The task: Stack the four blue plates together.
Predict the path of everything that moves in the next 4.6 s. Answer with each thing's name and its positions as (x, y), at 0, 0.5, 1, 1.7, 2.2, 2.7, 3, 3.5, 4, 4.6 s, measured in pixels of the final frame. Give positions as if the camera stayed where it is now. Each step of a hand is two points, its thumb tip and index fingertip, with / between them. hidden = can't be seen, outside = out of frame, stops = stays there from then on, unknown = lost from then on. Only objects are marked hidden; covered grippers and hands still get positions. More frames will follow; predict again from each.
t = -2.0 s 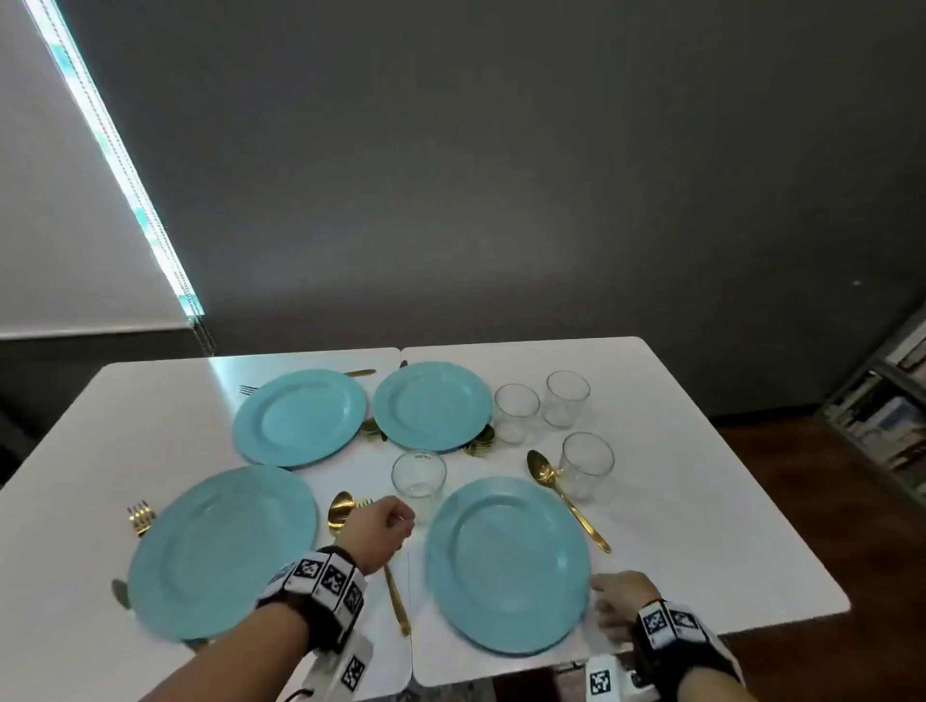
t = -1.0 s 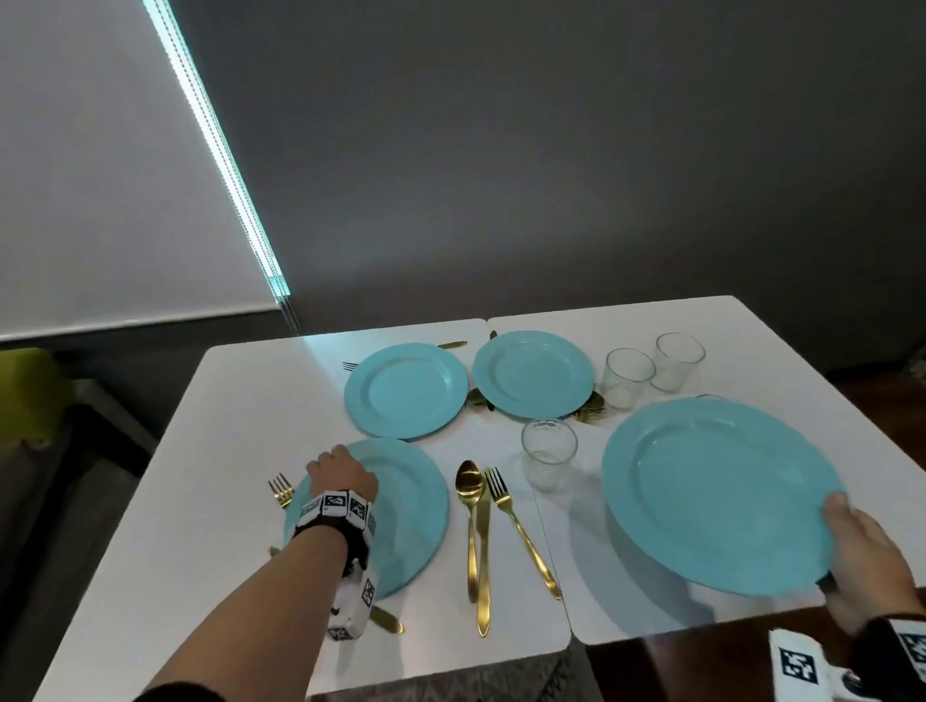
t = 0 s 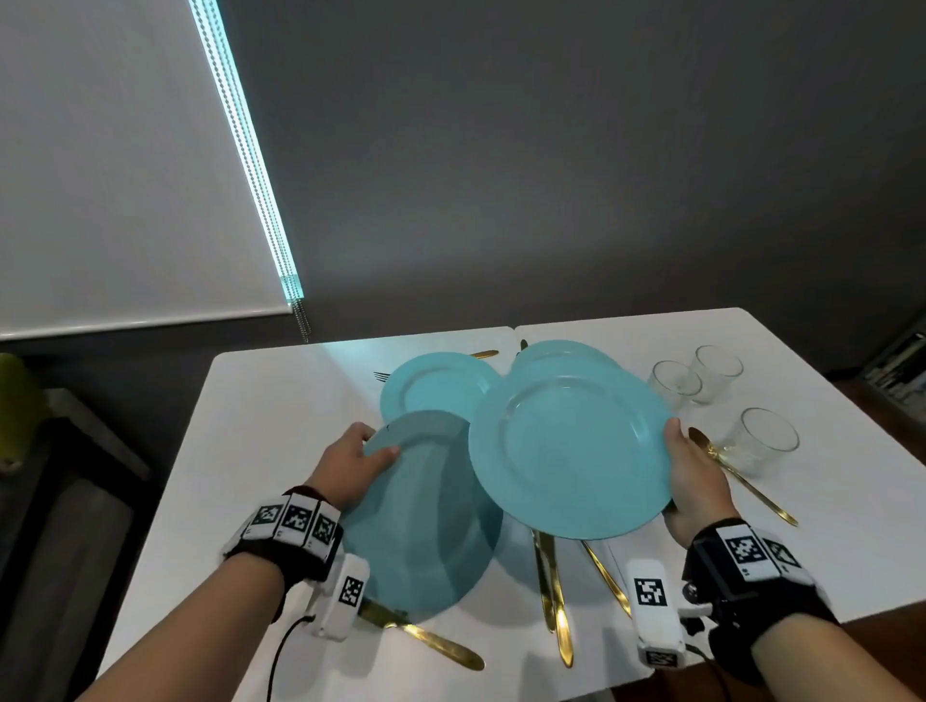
blue plate: (574, 447) (612, 381) (663, 365) (705, 342) (686, 346) (638, 334) (610, 335) (599, 369) (600, 380) (543, 362)
blue plate: (421, 514) (532, 373) hidden hidden hidden hidden hidden hidden hidden hidden
blue plate: (564, 365) (564, 365) (564, 365) (569, 390) (565, 378) (562, 324) hidden hidden hidden hidden
blue plate: (440, 392) (440, 392) (440, 392) (440, 392) (440, 392) (440, 392) (440, 392) (444, 406) (439, 405) (478, 356)
left hand: (398, 443)/(380, 445) (473, 340)/(465, 342) (550, 312)/(584, 334) (528, 390)/(512, 382) (533, 362)/(514, 361) (520, 306)/(514, 304) (517, 301)/(529, 307) (425, 397)/(399, 404) (411, 412)/(389, 425) (421, 342)/(419, 329)
right hand: (668, 416)/(647, 424) (711, 360)/(691, 365) (749, 343)/(738, 343) (789, 313)/(775, 314) (765, 313)/(750, 316) (717, 299)/(701, 302) (690, 302)/(679, 303) (671, 331)/(666, 328) (674, 335)/(672, 331) (614, 316)/(609, 311)

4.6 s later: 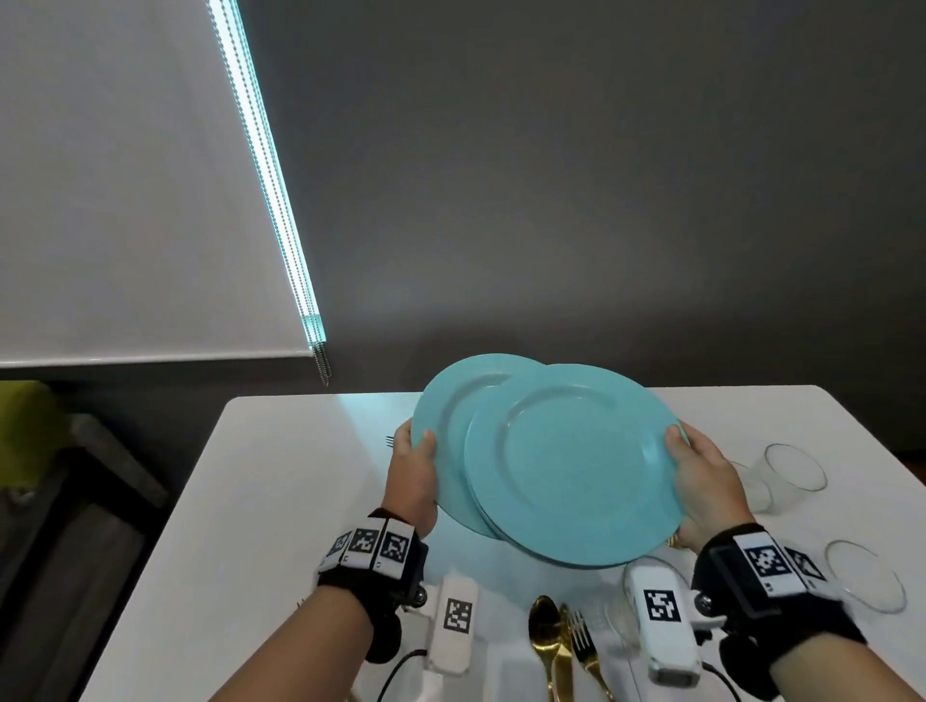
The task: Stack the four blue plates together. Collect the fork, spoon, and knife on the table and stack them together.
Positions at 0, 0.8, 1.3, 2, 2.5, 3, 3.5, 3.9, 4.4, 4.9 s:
blue plate: (574, 463) (520, 478) (299, 477) (262, 508) stops
gold spoon: (546, 647) (546, 647) (546, 647) (546, 647) (546, 647) (546, 647) (554, 683) (529, 665) (577, 635) (533, 608)
gold fork: (590, 659) (590, 659) (590, 659) (590, 659) (590, 659) (590, 659) (590, 659) outside (595, 651) (521, 608)
left hand: (433, 430)/(431, 413) (454, 443)/(448, 442) (256, 497)/(229, 515) (227, 544)/(207, 560) (278, 493)/(241, 480) (535, 610)/(515, 597) (552, 687)/outside (537, 659)/(534, 672) (596, 616)/(601, 651) (535, 598)/(539, 606)
right hand: (667, 425)/(660, 413) (596, 434)/(597, 420) (551, 443)/(553, 442) (543, 472)/(541, 474) (626, 509)/(624, 509) (687, 615)/(685, 625) outside outside (602, 662)/(622, 684) (719, 656)/(727, 661)

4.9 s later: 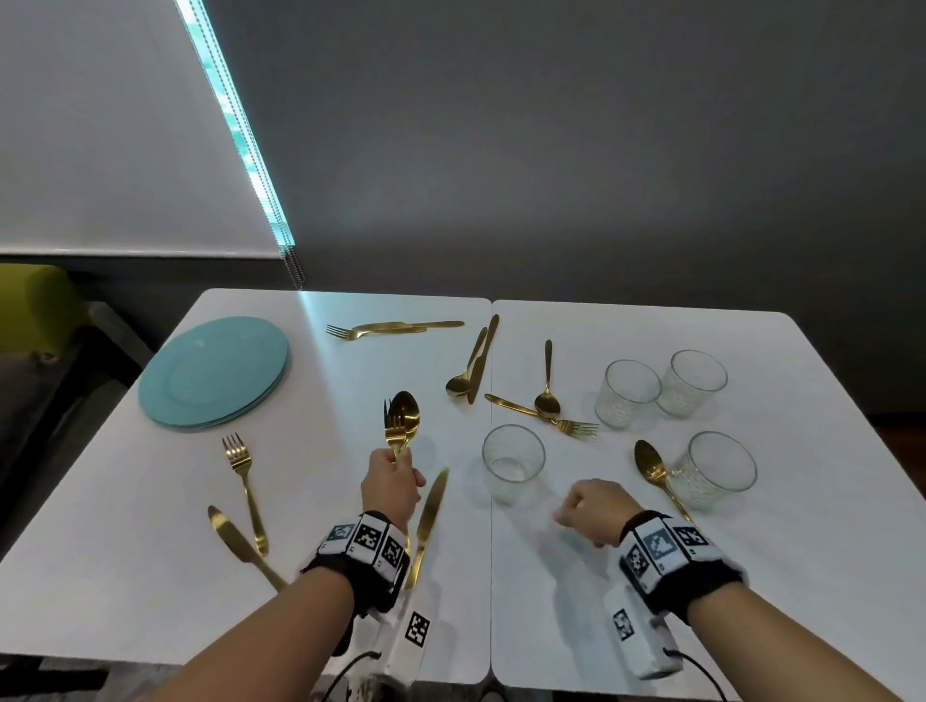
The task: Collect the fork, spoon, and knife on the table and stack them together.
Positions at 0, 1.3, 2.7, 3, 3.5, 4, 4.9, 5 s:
gold spoon: (405, 456) (407, 429) hidden hidden hidden hidden hidden hidden
gold fork: (396, 456) (414, 440) hidden hidden hidden hidden hidden hidden
gold spoon: (664, 482) (517, 421) (242, 449) (306, 427) hidden hidden hidden hidden
gold fork: (247, 491) (247, 491) (287, 483) (329, 423) (397, 371) hidden hidden hidden
gold fork: (543, 415) (543, 415) (543, 415) (543, 415) (543, 415) (543, 415) (510, 412) (502, 388)
left hand: (402, 444)/(408, 453) (416, 424)/(423, 432) (227, 433)/(232, 441) (293, 414)/(298, 426) (406, 348)/(412, 365) (395, 351)/(401, 353) (423, 336)/(430, 345) (430, 330)/(436, 339)
right hand: (559, 509)/(568, 516) (499, 434)/(503, 429) (301, 497)/(306, 509) (331, 440)/(332, 457) (410, 358)/(420, 374) (521, 397)/(520, 394) (512, 415)/(511, 413) (504, 391)/(503, 389)

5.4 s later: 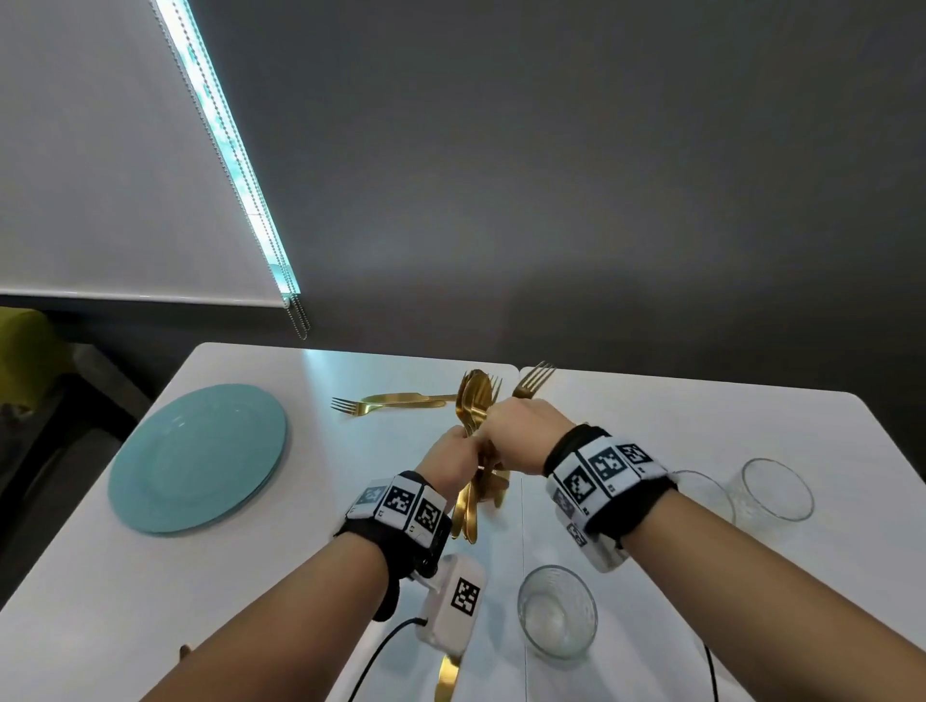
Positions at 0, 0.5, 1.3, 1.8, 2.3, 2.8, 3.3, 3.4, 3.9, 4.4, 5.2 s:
gold fork: (506, 417) (456, 435) (433, 443) (419, 424) hidden hidden hidden hidden hidden hidden hidden
gold spoon: (583, 473) (583, 473) (565, 493) (539, 461) (428, 412) (377, 448) (379, 443) (377, 443) hidden hidden hidden
gold spoon: (492, 456) (492, 456) (492, 456) (492, 456) (492, 456) (492, 456) (488, 459) (485, 459) (406, 411) (334, 456) (323, 459)
gold fork: (382, 405) (382, 405) (382, 405) (382, 405) (382, 405) (382, 405) (382, 405) (382, 405) (382, 405) (382, 405) (388, 449)
left hand: (481, 443)/(491, 445) (453, 430)/(462, 450) (431, 442)/(441, 454) (424, 423)/(428, 436) (419, 397)/(445, 412) (389, 432)/(392, 442) (391, 425)/(394, 438) (389, 425)/(391, 439) (365, 413)/(375, 431) (342, 449)/(349, 453) (337, 451)/(341, 456)
right hand: (491, 441)/(479, 445) (552, 408)/(547, 406) (571, 448)/(569, 456) (555, 460)/(553, 461) (420, 416)/(432, 419) (502, 411)/(497, 412) (499, 436)/(493, 444) (494, 438)/(489, 444) (407, 422)/(411, 419) (384, 431)/(384, 422) (389, 450)/(399, 453)

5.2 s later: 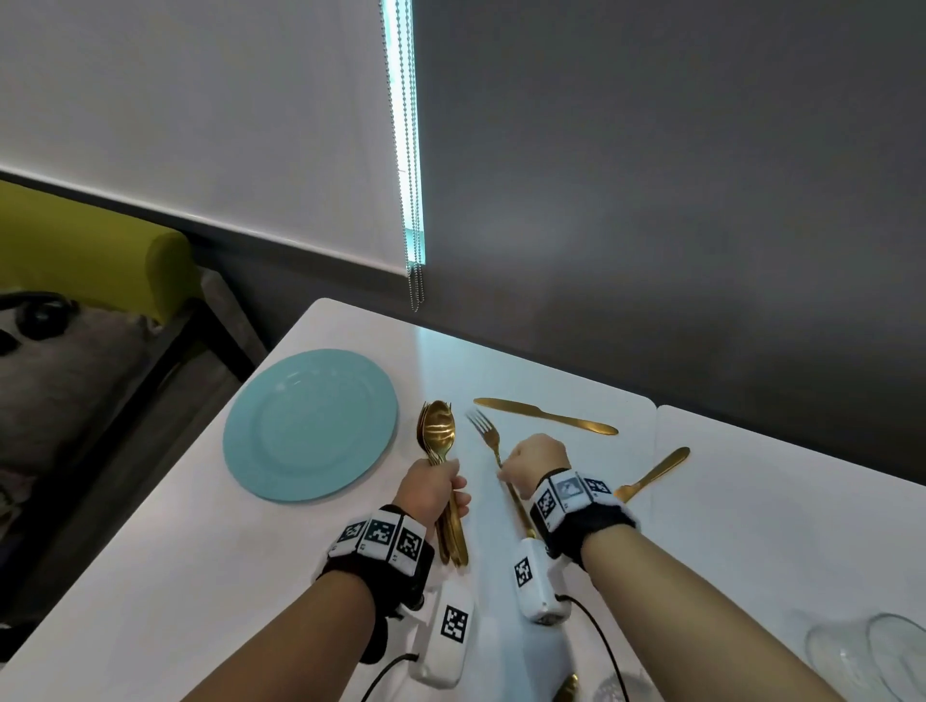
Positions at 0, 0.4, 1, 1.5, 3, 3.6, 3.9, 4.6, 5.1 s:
gold fork: (501, 468) (469, 497) hidden hidden hidden hidden hidden hidden hidden
gold knife: (648, 476) (648, 476) (648, 476) (648, 476) (530, 474) (460, 451) (449, 451) (480, 491) (503, 600)
gold knife: (546, 415) (546, 415) (546, 415) (546, 415) (546, 415) (546, 415) (553, 436) (493, 477) (497, 558)
left hand: (453, 462)/(460, 471) (466, 466)/(482, 488) (402, 496)/(383, 500) (408, 501)/(379, 487) (499, 470)/(483, 466) (462, 469)/(471, 477) (450, 470)/(460, 476) (472, 496)/(486, 509) (498, 569)/(501, 592)
right hand: (504, 470)/(512, 474) (467, 489)/(475, 492) (525, 510)/(532, 514) (543, 494)/(549, 497) (529, 485)/(534, 440) (527, 433)/(541, 400) (577, 444)/(569, 449) (494, 500)/(494, 501) (526, 617)/(524, 626)

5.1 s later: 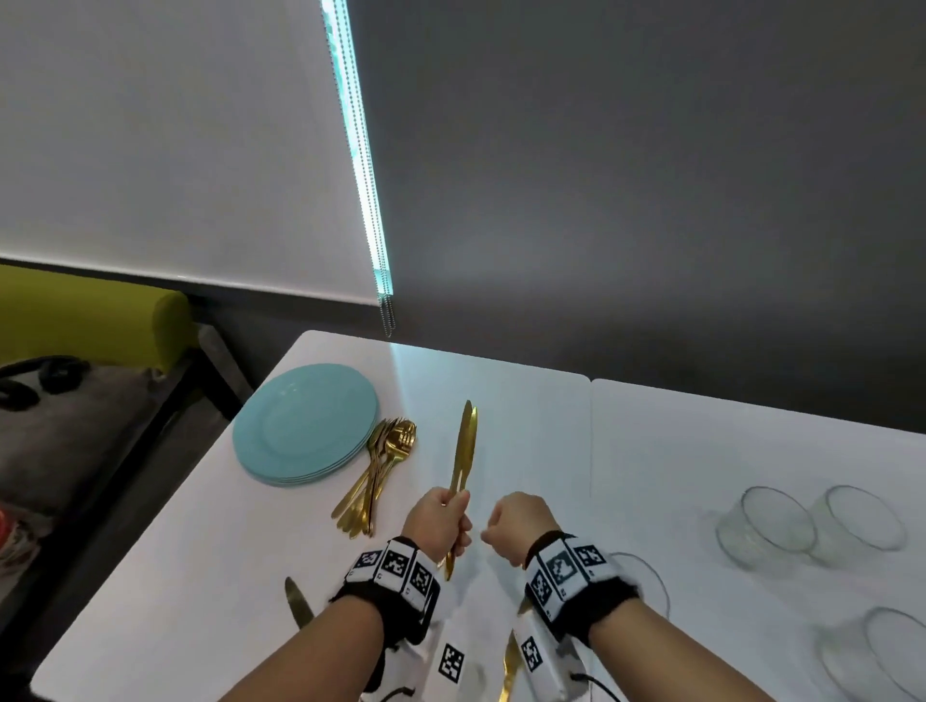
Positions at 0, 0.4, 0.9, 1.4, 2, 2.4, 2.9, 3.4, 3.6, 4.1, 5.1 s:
gold knife: (512, 659) (516, 677) (510, 689) (444, 589) (388, 520) (384, 522) hidden hidden hidden hidden hidden
gold knife: (299, 604) (299, 604) (299, 604) (299, 604) (299, 604) (357, 642) (465, 587) (475, 507) (455, 495) (438, 485) (435, 492)
left hand: (463, 491)/(467, 507) (410, 535)/(417, 551) (377, 574)/(386, 590) (392, 589)/(397, 600) (357, 536)/(366, 543) (356, 542)/(365, 555) (399, 511)/(406, 522) (467, 501)/(473, 515) (449, 500)/(447, 505) (428, 494)/(421, 499) (426, 512)/(411, 499)
right hand: (489, 526)/(490, 536) (502, 658)/(528, 655) outside (416, 619)/(410, 634) (345, 680)/(375, 651) (374, 673)/(386, 658) (457, 629)/(456, 631) (467, 523)/(473, 531) (474, 508)/(485, 518) (490, 498)/(498, 502) (520, 526)/(526, 527)

